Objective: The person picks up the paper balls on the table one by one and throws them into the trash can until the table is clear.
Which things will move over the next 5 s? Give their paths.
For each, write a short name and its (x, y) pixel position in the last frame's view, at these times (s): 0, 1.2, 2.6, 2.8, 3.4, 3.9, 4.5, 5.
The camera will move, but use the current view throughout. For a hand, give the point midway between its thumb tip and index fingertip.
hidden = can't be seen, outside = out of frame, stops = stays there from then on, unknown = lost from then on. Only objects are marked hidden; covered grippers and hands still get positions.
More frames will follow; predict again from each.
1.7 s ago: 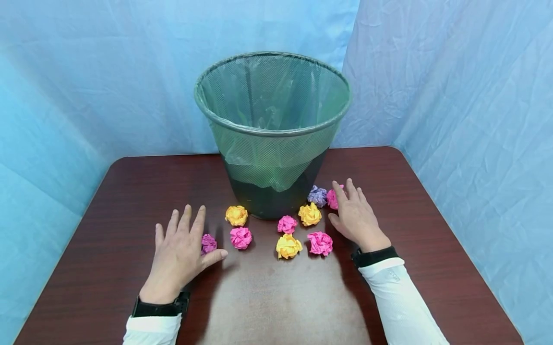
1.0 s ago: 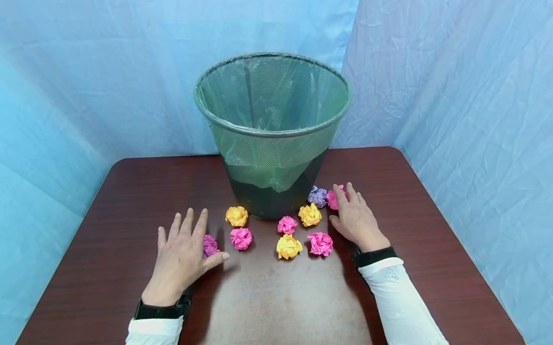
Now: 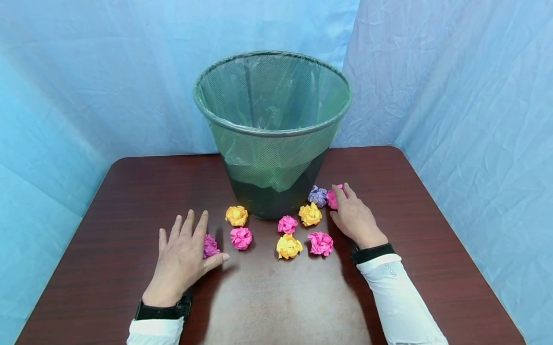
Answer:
pink crumpled paper ball: (334, 197) (333, 197) (339, 187) (339, 184) (344, 173) (350, 163) (358, 148) (366, 134)
right hand: (334, 199) (333, 196) (341, 187) (342, 184) (346, 171) (351, 159) (358, 143) (366, 128)

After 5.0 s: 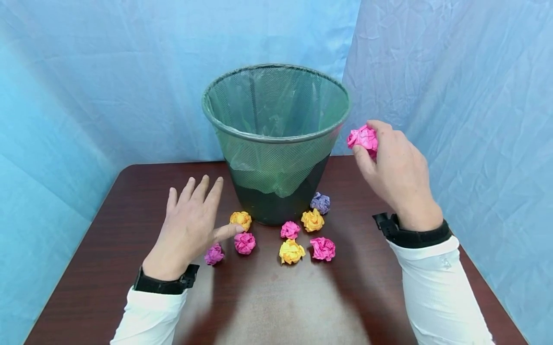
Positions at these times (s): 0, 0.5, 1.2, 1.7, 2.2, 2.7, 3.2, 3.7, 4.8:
pink crumpled paper ball: (364, 140) (371, 126) (372, 99) (347, 98) (332, 101) (331, 102) (329, 103) (289, 182) (289, 182)
right hand: (364, 135) (371, 119) (371, 90) (347, 88) (334, 94) (331, 95) (329, 97) (330, 97) (334, 103)

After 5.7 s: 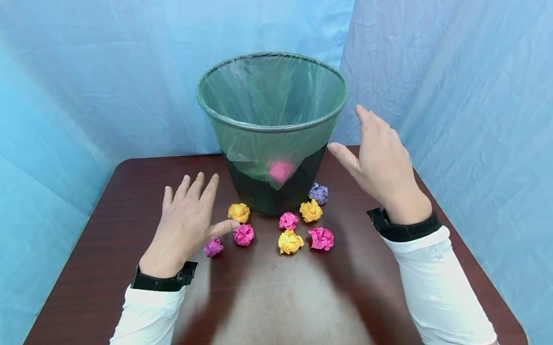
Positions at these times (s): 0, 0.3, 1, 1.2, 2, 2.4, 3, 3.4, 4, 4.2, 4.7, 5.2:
blue-violet crumpled paper ball: (318, 194) (318, 194) (318, 194) (318, 194) (318, 194) (318, 194) (318, 194) (318, 194) (318, 194) (318, 194) (325, 195) (331, 196)
left hand: (229, 200) (229, 202) (227, 209) (227, 212) (232, 219) (235, 221) unknown
right hand: (345, 126) (342, 139) (335, 164) (333, 172) (321, 190) (316, 197) (310, 205) (309, 208) (308, 210) stops

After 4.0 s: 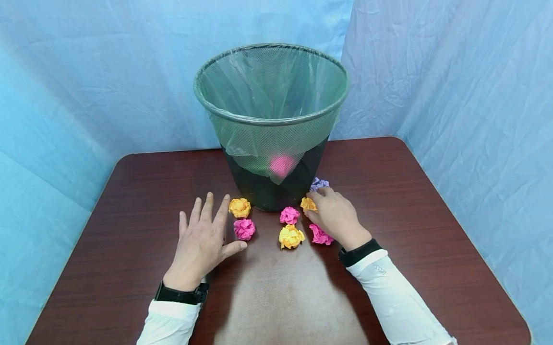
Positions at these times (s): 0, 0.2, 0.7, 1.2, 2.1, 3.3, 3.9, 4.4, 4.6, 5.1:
yellow crumpled paper ball: (309, 205) (309, 205) (309, 205) (308, 205) (308, 206) (313, 198) (322, 184) (329, 174) (331, 170) (338, 160)
blue-violet crumpled paper ball: (320, 185) (320, 185) (326, 188) (332, 191) stops
right hand: (309, 205) (309, 206) (308, 208) (308, 208) (307, 209) (312, 201) (322, 185) (328, 174) (330, 169) (336, 160)

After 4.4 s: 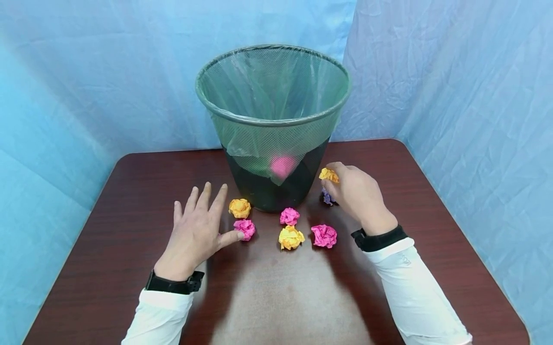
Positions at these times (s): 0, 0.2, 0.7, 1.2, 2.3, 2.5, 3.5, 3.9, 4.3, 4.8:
yellow crumpled paper ball: (329, 175) (332, 171) (338, 161) (344, 151) (359, 122) (363, 115) (375, 79) (356, 73) (340, 79) (338, 82)
right hand: (328, 175) (331, 171) (336, 161) (342, 150) (356, 119) (360, 113) (371, 71) (351, 66) (336, 73) (333, 78)

